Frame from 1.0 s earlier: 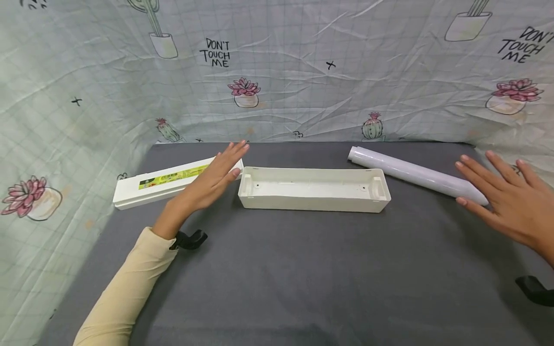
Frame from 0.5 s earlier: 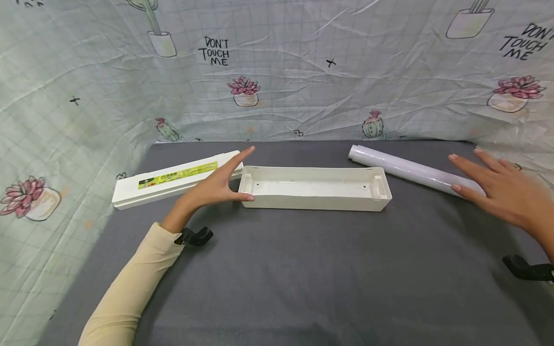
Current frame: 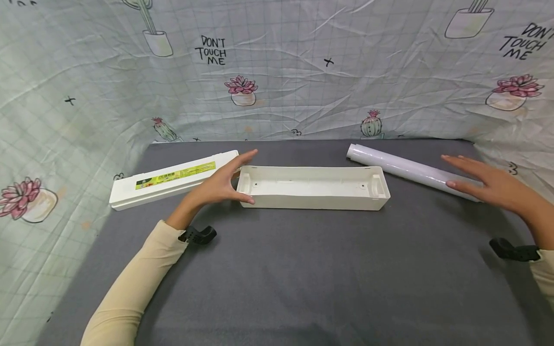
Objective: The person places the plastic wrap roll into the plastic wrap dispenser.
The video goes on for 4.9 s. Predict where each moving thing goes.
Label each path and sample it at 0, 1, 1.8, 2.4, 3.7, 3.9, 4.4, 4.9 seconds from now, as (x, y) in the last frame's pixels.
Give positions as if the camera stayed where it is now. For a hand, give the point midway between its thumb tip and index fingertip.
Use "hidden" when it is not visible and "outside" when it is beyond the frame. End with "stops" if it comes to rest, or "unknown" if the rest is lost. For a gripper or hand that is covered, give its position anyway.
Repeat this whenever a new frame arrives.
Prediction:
white plastic wrap roll: (415, 171) (415, 172) (415, 170) (415, 170) (405, 167) (401, 167) (393, 170) (385, 171)
right hand: (445, 169) (443, 175) (439, 175) (439, 175) (440, 174) (438, 173) (430, 174) (424, 176)

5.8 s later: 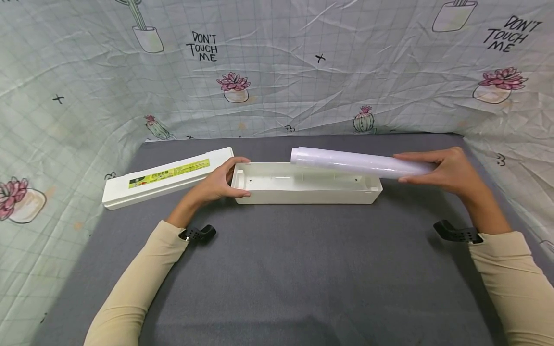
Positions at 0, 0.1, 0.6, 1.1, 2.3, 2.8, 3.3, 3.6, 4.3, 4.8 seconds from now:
white plastic wrap roll: (363, 164) (362, 165) (352, 166) (346, 164) (319, 165) (307, 169) (304, 175) (302, 171) (301, 178) (300, 173)
right hand: (402, 169) (401, 169) (393, 170) (386, 168) (355, 166) (341, 166) (335, 171) (334, 169) (329, 176) (331, 171)

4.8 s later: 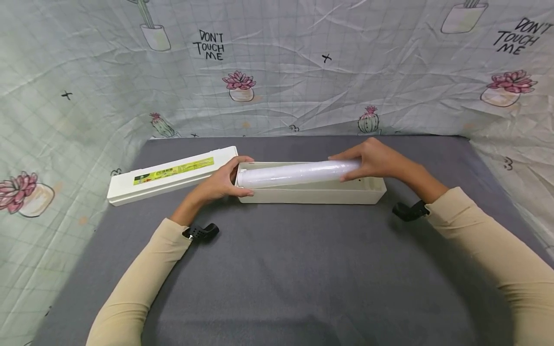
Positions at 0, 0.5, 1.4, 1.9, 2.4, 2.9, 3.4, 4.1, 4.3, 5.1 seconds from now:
left hand: (251, 178) (251, 178) (251, 178) (251, 178) (250, 178) (250, 178) (245, 176) (196, 172) (187, 172) (170, 178)
right hand: (335, 171) (335, 178) (355, 166) (370, 166) (368, 167) (370, 180) stops

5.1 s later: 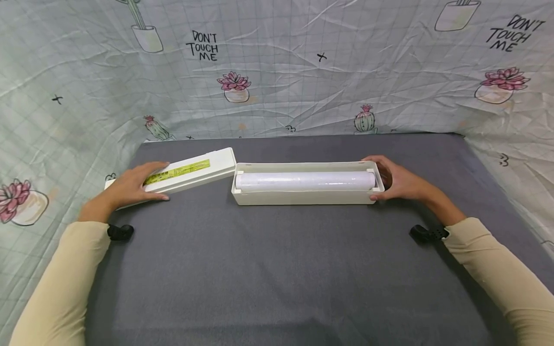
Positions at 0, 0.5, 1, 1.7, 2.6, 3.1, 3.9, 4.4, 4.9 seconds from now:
white dispenser lid with yellow-green label: (170, 176) (170, 172) (175, 166) (181, 165) (198, 165) (210, 168) (239, 170) (249, 171) (260, 170)
left hand: (165, 181) (165, 177) (166, 174) (172, 173) (187, 176) (198, 178) (220, 181) (229, 181) (239, 179)

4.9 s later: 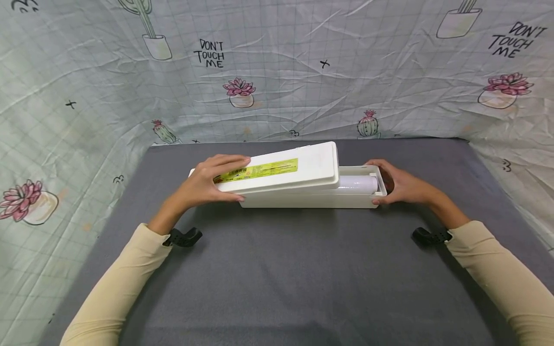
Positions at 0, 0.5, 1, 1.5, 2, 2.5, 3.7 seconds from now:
white dispenser lid with yellow-green label: (263, 173) (272, 172) (280, 172) (292, 170) (312, 169) (315, 173) (314, 177)
left hand: (243, 182) (252, 182) (261, 181) (266, 177) (253, 175) (260, 177) (257, 179)
right hand: (368, 183) (368, 177) (337, 166) (335, 167) (362, 168) (364, 173) (363, 181)

